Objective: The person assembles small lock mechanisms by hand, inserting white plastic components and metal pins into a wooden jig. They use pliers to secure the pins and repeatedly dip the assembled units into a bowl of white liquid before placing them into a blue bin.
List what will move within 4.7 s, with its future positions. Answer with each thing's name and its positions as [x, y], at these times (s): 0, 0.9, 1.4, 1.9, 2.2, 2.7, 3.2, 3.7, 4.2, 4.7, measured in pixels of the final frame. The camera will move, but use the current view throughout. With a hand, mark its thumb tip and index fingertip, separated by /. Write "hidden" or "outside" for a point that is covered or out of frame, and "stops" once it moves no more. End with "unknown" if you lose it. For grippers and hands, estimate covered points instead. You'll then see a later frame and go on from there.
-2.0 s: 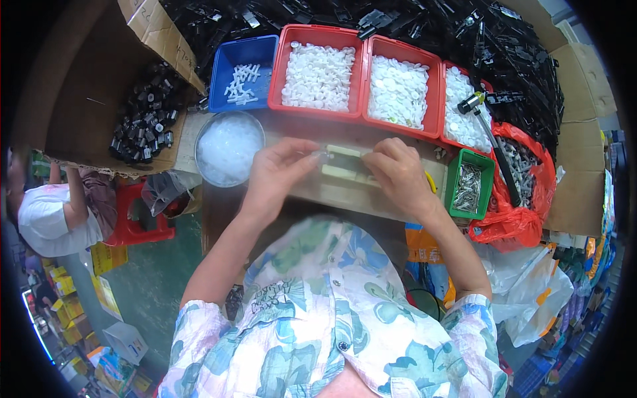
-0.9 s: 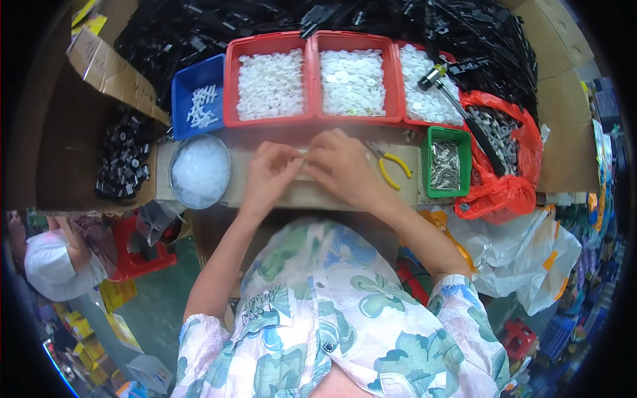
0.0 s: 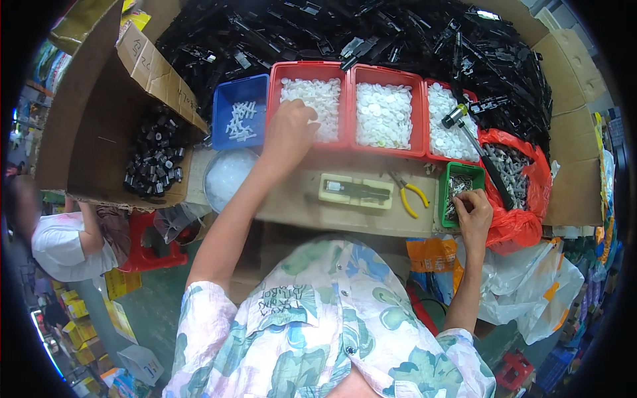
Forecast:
small white plastic gear: hidden [357, 182] [364, 190] [364, 190] [359, 193] [346, 189] stops
thin metal pin: [455, 197] [360, 185] [366, 192] [366, 192] [361, 195] [347, 189] hidden hidden hidden hidden
left hand: [314, 124]/[311, 120] [347, 174]/[351, 177] [357, 185]/[357, 184] [355, 187]/[353, 191] [352, 194]/[351, 197] [335, 205]/[337, 193] [343, 206]/[346, 192] [341, 204]/[342, 190] [367, 148]/[371, 141] [387, 134]/[389, 127]
right hand: [458, 201]/[461, 198] [362, 193]/[370, 197] [373, 200]/[380, 205] [368, 198]/[374, 195] [364, 198]/[367, 192] [354, 190]/[356, 185] [356, 189]/[358, 184] [405, 183]/[407, 178] [456, 195]/[458, 191] [456, 196]/[458, 193]

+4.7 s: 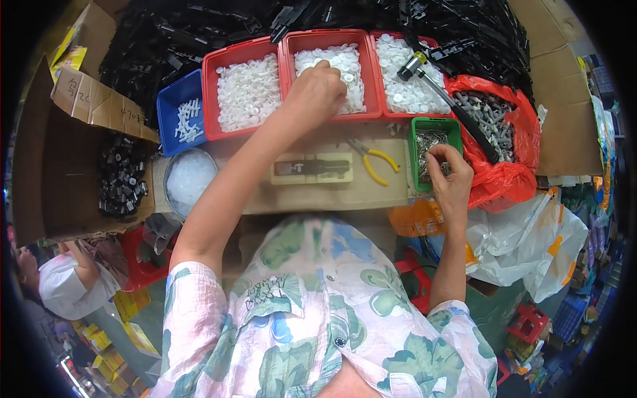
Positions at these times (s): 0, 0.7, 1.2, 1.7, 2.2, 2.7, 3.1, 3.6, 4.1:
white plastic gear: hidden [344, 129] [344, 143] [333, 145] [309, 168] [303, 166] [303, 167] [307, 167] hidden
thin metal pin: [428, 153] [347, 133] [347, 145] [337, 143] [311, 168] hidden hidden hidden hidden
left hand: [341, 99]/[342, 92] [338, 132]/[335, 130] [337, 144]/[336, 143] [328, 148]/[330, 148] [305, 188]/[303, 177] [306, 191]/[309, 174] [305, 193]/[309, 174] [307, 193]/[311, 174] [371, 117]/[381, 109]
right hand: [430, 156]/[432, 152] [354, 140]/[353, 132] [354, 149]/[354, 142] [341, 155]/[345, 148] [319, 168]/[321, 163] [318, 169]/[318, 165] [319, 170]/[318, 164] [381, 150]/[381, 143] [434, 155]/[436, 151]

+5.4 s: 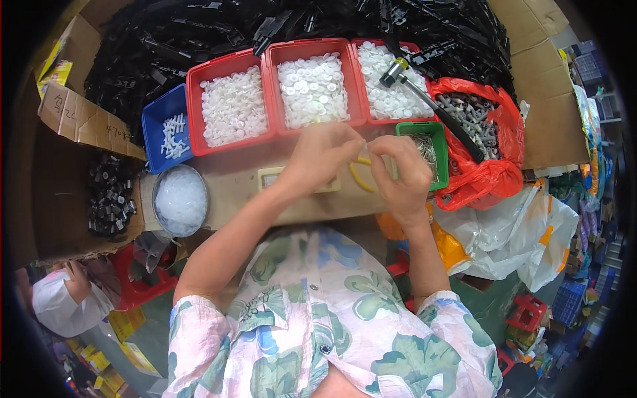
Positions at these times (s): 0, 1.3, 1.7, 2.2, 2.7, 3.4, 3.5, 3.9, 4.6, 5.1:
white plastic cam gear: [363, 146] [329, 163] [321, 170] [308, 177] [299, 177] stops
thin metal pin: [368, 145] [336, 162] [330, 168] [311, 177] hidden hidden hidden hidden hidden hidden
small gray plastic sleeve: hidden hidden hidden hidden hidden hidden hidden hidden [477, 136] [464, 135]
left hand: [361, 143]/[358, 148] [330, 171]/[333, 153] [324, 179]/[330, 163] [293, 198]/[289, 178] [300, 203]/[305, 185] [295, 201]/[299, 186] [296, 202]/[299, 186] [245, 195]/[242, 178] [181, 125]/[180, 122] [173, 114]/[171, 113]
right hand: [373, 152]/[377, 147] [341, 170]/[341, 161] [334, 173]/[333, 162] [319, 181]/[320, 176] [316, 182]/[314, 178] [459, 121]/[459, 115] [470, 120]/[472, 113] [460, 116]/[461, 109] [481, 140]/[482, 133] [470, 139]/[471, 134]

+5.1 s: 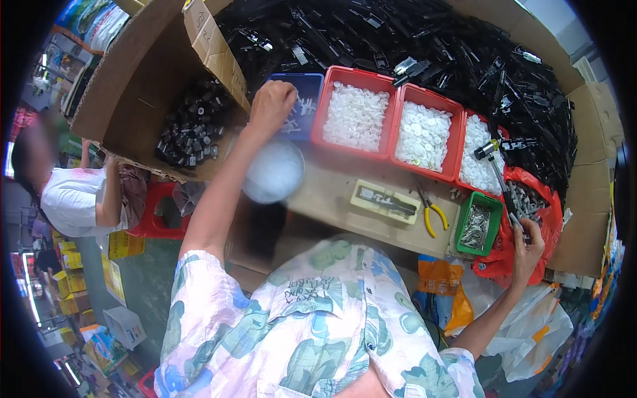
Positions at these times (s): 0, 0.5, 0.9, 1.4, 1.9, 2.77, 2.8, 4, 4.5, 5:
white cross-shaped plastic piece: hidden [288, 126] [284, 140] [283, 143] [329, 173] [382, 197] [384, 198] [398, 206] stops
small gray plastic sleeve: [516, 221] [490, 209] [482, 208] [465, 204] [362, 184] [402, 203] [404, 204] [407, 209] stops
left hand: [295, 93]/[292, 91] [283, 124]/[282, 123] [278, 143]/[276, 142] [274, 147]/[275, 144] [311, 176]/[316, 169] [359, 197]/[365, 183] [360, 198]/[367, 183] [388, 208]/[395, 201] [388, 208]/[393, 199] [388, 205]/[392, 196]
right hand: [519, 226]/[521, 222] [497, 217]/[500, 211] [488, 216]/[492, 209] [469, 212]/[473, 203] [374, 191]/[369, 184] [407, 204]/[406, 202] [412, 206]/[411, 204] [411, 211]/[419, 210] [468, 132]/[474, 129] [497, 97]/[509, 101]

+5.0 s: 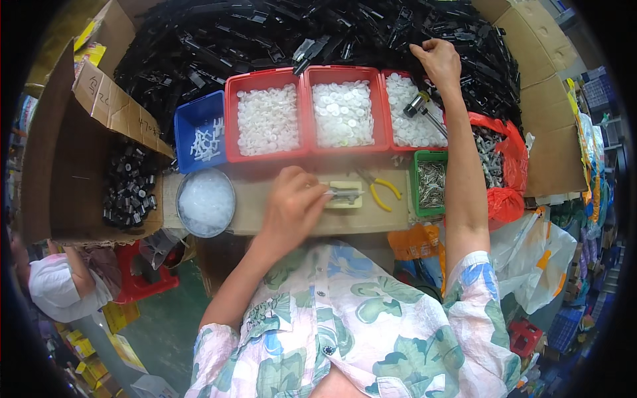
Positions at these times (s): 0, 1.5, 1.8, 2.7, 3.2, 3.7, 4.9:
small mallet with black handle: [443, 131] [443, 131] [443, 131] [413, 161] [375, 210] [389, 210] [369, 213]
black plastic housing cover: [419, 47] [316, 194] [316, 195] [324, 200] stops
left hand: [325, 197]/[325, 187] [283, 185]/[281, 171] [294, 191]/[288, 176] [318, 210]/[322, 193] [319, 211]/[323, 193] [321, 212]/[324, 193] [313, 214]/[315, 202]
right hand: [411, 46]/[427, 46] [335, 201]/[337, 183] [335, 202]/[336, 184] [417, 164]/[417, 155] [384, 210]/[377, 189] [380, 211]/[379, 190] [359, 212]/[357, 191]

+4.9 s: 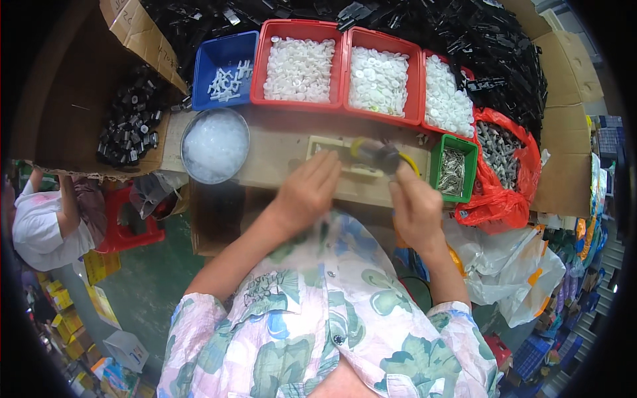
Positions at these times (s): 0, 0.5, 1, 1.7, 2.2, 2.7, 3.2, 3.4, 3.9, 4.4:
small mallet with black handle: [397, 182] [414, 187] [460, 126] [467, 119] stops
yellow-handled pliers: [407, 160] [407, 160] [407, 160] [407, 156] [405, 167] [392, 191] [390, 172] [379, 175] [356, 197] [408, 156]
black plastic housing base: hidden hidden hidden [353, 149] [352, 156] [328, 199] [285, 210] [278, 192] [306, 191] hidden
black plastic housing cover: [347, 159] [347, 159] [373, 159] [365, 143] [368, 150] [337, 191] [289, 205] [281, 187] [307, 184] hidden
left hand: [329, 177]/[335, 164] [341, 176]/[349, 161] [345, 167]/[354, 149] [351, 164]/[348, 139] [361, 162]/[357, 145] [355, 178]/[364, 184] [310, 197]/[316, 204] [293, 196]/[299, 193] [316, 201]/[322, 183] [214, 217]/[207, 211]
right hand: [383, 182]/[386, 158] [407, 188]/[412, 175] [451, 119]/[456, 111] [404, 178]/[407, 167] [404, 192]/[397, 174] [393, 208]/[391, 199] [394, 194]/[392, 182] [385, 200]/[378, 182] [362, 214]/[357, 200] [412, 178]/[412, 160]

